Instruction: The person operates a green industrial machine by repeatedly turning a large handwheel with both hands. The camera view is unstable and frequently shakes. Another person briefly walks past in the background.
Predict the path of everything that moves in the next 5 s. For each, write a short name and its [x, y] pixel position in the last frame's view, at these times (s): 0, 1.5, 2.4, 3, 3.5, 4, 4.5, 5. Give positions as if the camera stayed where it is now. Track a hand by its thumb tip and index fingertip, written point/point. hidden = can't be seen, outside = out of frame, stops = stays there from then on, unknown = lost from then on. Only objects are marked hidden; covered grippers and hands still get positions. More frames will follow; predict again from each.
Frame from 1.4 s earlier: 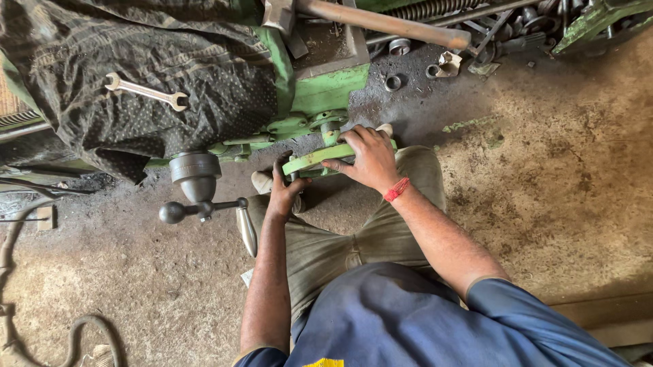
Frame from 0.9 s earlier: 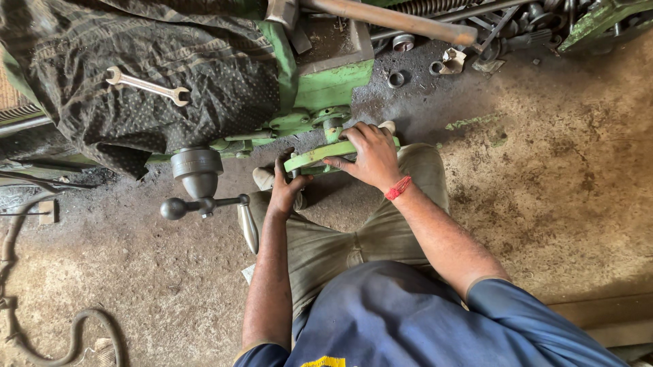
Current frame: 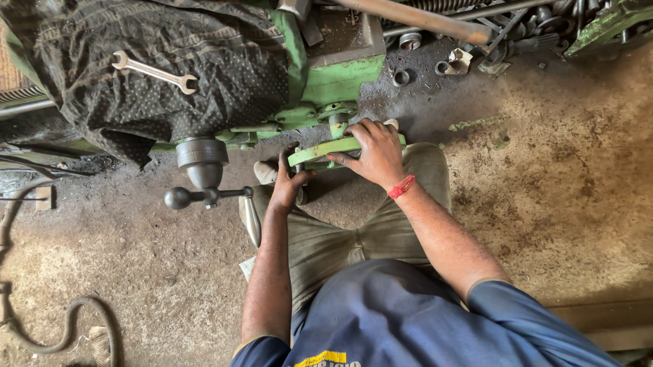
right hand: [329, 159]/[350, 133] [317, 162]/[336, 138] stops

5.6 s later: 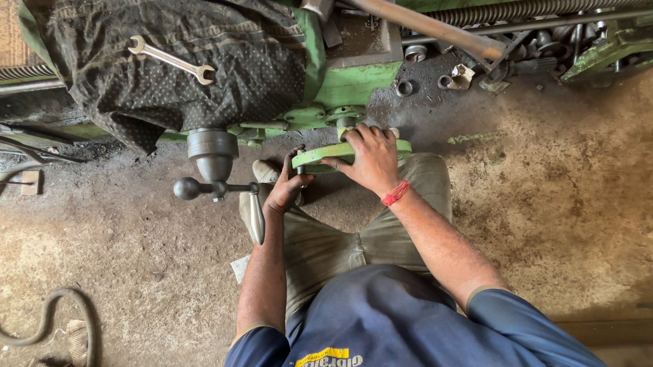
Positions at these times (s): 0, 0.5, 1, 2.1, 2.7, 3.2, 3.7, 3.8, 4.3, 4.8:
green handwheel: [349, 154] [349, 153] [349, 154] [350, 155] [349, 162] [347, 164] [319, 188] [311, 187] [310, 192] [313, 183]
left hand: [309, 178]/[302, 147] [308, 180]/[303, 147] [308, 181]/[303, 147] [309, 175]/[302, 151] [268, 275]/[266, 272] [326, 345]/[325, 334] [309, 314]/[302, 305] [311, 310]/[303, 301] [316, 310]/[303, 302] [321, 314]/[312, 305]
right hand: [324, 165]/[349, 139] [323, 165]/[346, 137] [323, 166]/[347, 140] [321, 165]/[346, 144] [320, 167]/[345, 149] [317, 170]/[343, 153] [319, 194]/[331, 173] [318, 193]/[328, 172] [315, 194]/[308, 167] [318, 184]/[316, 155]

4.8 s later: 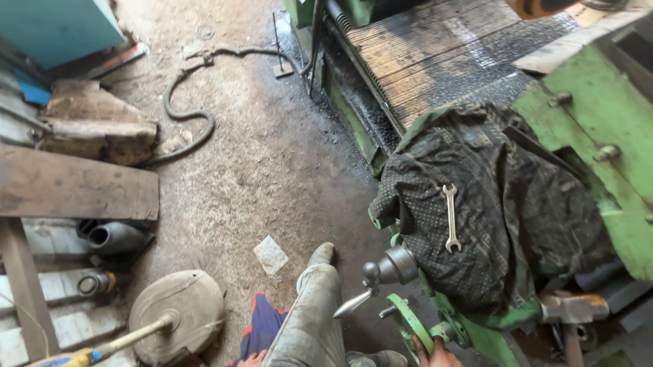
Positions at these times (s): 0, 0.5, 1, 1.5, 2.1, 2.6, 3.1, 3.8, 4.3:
green handwheel: [412, 328] [435, 364] outside outside outside outside outside [425, 358] [423, 360]
left hand: [276, 364]/[280, 349] [306, 266]/[308, 257] [408, 361]/[426, 324] [415, 329]/[416, 311] [408, 319]/[410, 304] [409, 325]/[412, 312] [409, 321]/[411, 308] [398, 318]/[397, 305] [400, 324]/[400, 310]
right hand: [415, 336]/[440, 323] [428, 357]/outside [431, 366]/outside [425, 362]/outside outside outside outside outside outside

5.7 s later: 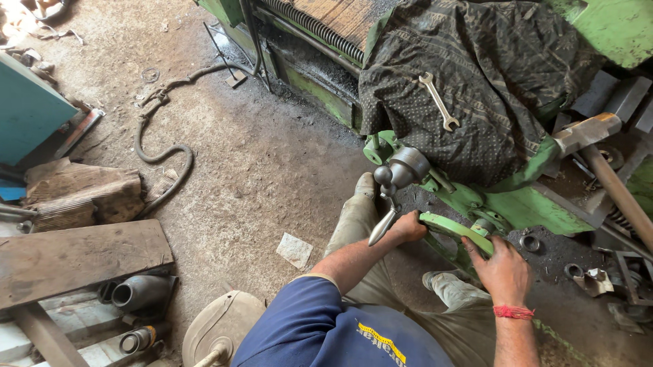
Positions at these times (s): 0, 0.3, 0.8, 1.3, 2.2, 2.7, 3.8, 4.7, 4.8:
green handwheel: [456, 241] [456, 239] [454, 235] [454, 233] [468, 235] [467, 235] [457, 231] [449, 227] [451, 228]
left hand: [424, 226]/[419, 218] [424, 226]/[419, 219] [425, 224]/[418, 216] [425, 226]/[425, 221] [452, 234]/[447, 221] [449, 233]/[447, 219] [434, 223]/[422, 218] [432, 222]/[419, 209] [432, 222]/[419, 210]
right hand: [463, 242]/[487, 240] [462, 242]/[487, 239] [460, 238]/[483, 234] [461, 237]/[484, 231] [456, 228]/[469, 220] [453, 228]/[466, 217] [462, 236]/[478, 227] [455, 234]/[477, 230] [453, 233]/[475, 229]

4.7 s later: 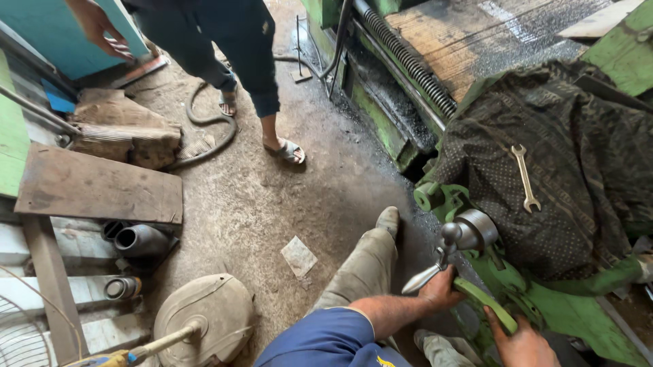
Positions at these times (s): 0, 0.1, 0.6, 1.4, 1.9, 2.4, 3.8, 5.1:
green handwheel: [484, 309] [486, 311] [486, 307] [496, 304] [510, 318] [542, 347] [516, 331] [516, 333]
left hand: [469, 298]/[458, 278] [468, 297]/[456, 279] [469, 296]/[460, 275] [483, 308]/[491, 292] [482, 293]/[491, 278] [500, 309]/[510, 293] [489, 302]/[496, 288] [488, 319]/[492, 299]
right hand: [488, 320]/[512, 323] [487, 318]/[511, 322] [486, 306]/[512, 300] [490, 297]/[516, 279] [523, 329]/[550, 326] [559, 365]/outside [534, 349]/[565, 350] [530, 320]/[554, 322]

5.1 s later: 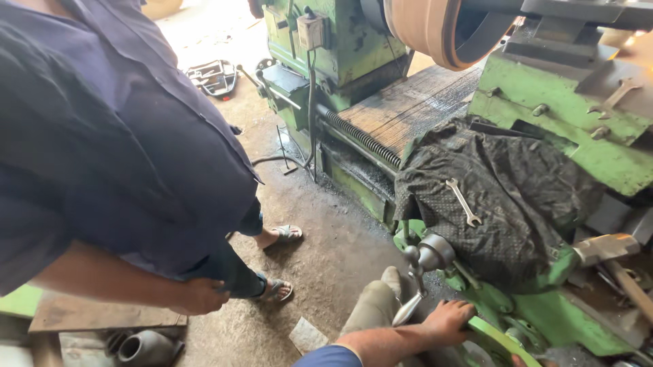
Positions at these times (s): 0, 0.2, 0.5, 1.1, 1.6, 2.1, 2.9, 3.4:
green handwheel: [500, 345] [500, 339] [496, 346] [498, 346] [490, 338] stops
left hand: [472, 336]/[472, 315] [469, 328]/[472, 304] [466, 326]/[470, 305] [465, 324]/[471, 303] [459, 323]/[463, 300] [461, 327]/[463, 305] [461, 326]/[458, 308] [459, 325]/[458, 309]
right hand: [506, 326]/[530, 327] [506, 340]/[532, 339] [508, 354]/[537, 358] [510, 351]/[537, 355] [495, 329]/[518, 331] [490, 321]/[512, 325] [489, 319]/[512, 323] [490, 317]/[513, 320]

